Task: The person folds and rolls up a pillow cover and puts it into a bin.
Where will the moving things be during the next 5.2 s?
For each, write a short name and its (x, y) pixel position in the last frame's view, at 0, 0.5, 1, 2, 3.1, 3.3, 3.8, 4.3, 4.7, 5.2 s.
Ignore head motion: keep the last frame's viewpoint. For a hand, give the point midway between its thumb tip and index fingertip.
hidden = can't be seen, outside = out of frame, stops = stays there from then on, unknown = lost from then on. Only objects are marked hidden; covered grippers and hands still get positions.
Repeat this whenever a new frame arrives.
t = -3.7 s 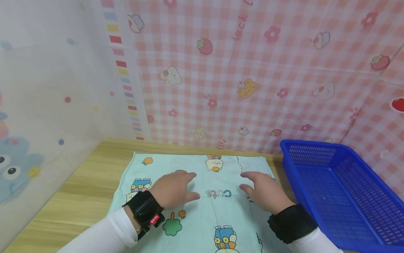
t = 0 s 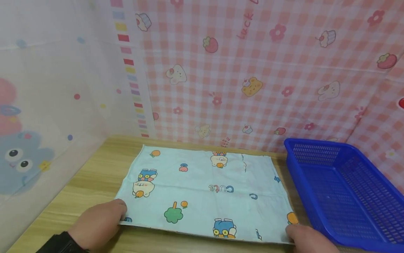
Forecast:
light blue cartoon pillow cover: (205, 193) (204, 193) (203, 191) (200, 177) (197, 175) (197, 173) (196, 173) (196, 173) (196, 173) (196, 177)
left hand: (125, 215) (111, 212) (108, 204) (104, 165) (101, 156) (101, 154) (103, 147) (109, 145) (113, 144) (121, 147)

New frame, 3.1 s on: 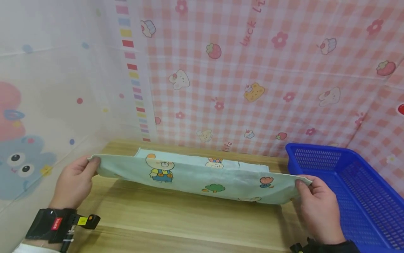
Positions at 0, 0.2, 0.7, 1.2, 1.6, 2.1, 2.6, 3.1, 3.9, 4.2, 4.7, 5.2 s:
left hand: (104, 160) (103, 158) (106, 151) (112, 149) (116, 148) (123, 151) (128, 154) (130, 153) (133, 158) (133, 159) (138, 169) (128, 174)
right hand: (291, 175) (291, 173) (295, 168) (290, 161) (283, 157) (276, 159) (272, 162) (271, 164) (270, 167) (270, 168) (266, 171) (266, 174)

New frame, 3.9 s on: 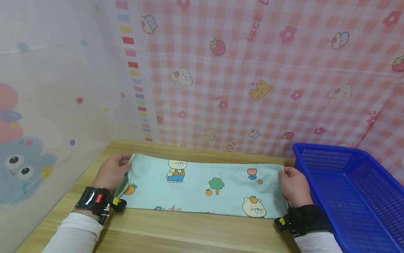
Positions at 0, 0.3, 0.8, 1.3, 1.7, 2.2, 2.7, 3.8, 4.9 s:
left hand: (134, 158) (134, 159) (140, 170) (130, 175) (126, 174) (124, 174) (124, 174) (128, 174) (134, 186)
right hand: (276, 168) (276, 169) (272, 172) (272, 176) (273, 177) (272, 181) (273, 182) (267, 177) (249, 200)

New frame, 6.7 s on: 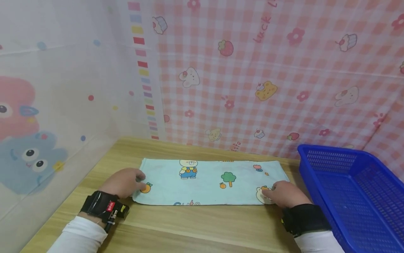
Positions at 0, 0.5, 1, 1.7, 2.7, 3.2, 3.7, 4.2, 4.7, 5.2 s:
left hand: (148, 181) (140, 182) (147, 184) (148, 172) (155, 169) (157, 165) (158, 164) (156, 162) (151, 173) (150, 173)
right hand: (263, 191) (263, 191) (215, 187) (173, 216) (169, 208) (154, 193) (153, 199) (156, 201) (154, 209) (154, 211)

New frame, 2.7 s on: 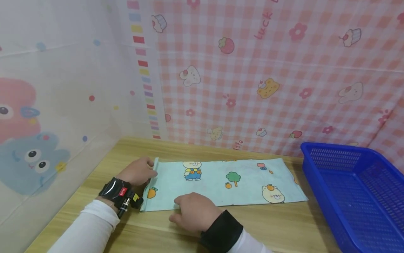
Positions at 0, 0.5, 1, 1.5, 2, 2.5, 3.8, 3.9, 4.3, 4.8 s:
left hand: (157, 168) (159, 165) (160, 164) (158, 162) (152, 172) (152, 172) (149, 173) (150, 174) (150, 173) (155, 173)
right hand: (172, 207) (156, 192) (155, 198) (159, 201) (156, 209) (156, 211) (158, 216) (157, 214) (150, 215) (148, 218)

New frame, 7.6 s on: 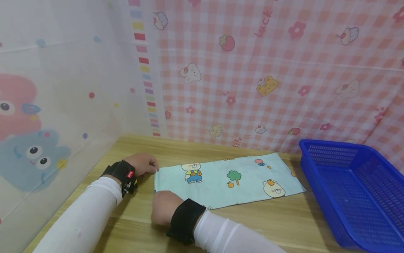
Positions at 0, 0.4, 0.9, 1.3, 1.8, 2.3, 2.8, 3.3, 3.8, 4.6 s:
left hand: (157, 170) (159, 170) (155, 169) (161, 168) (161, 169) (162, 168) (163, 168) (164, 168) (164, 169) (169, 168)
right hand: (162, 210) (165, 210) (164, 208) (160, 213) (162, 210) (165, 209) (171, 205) (169, 206) (162, 214) (172, 208)

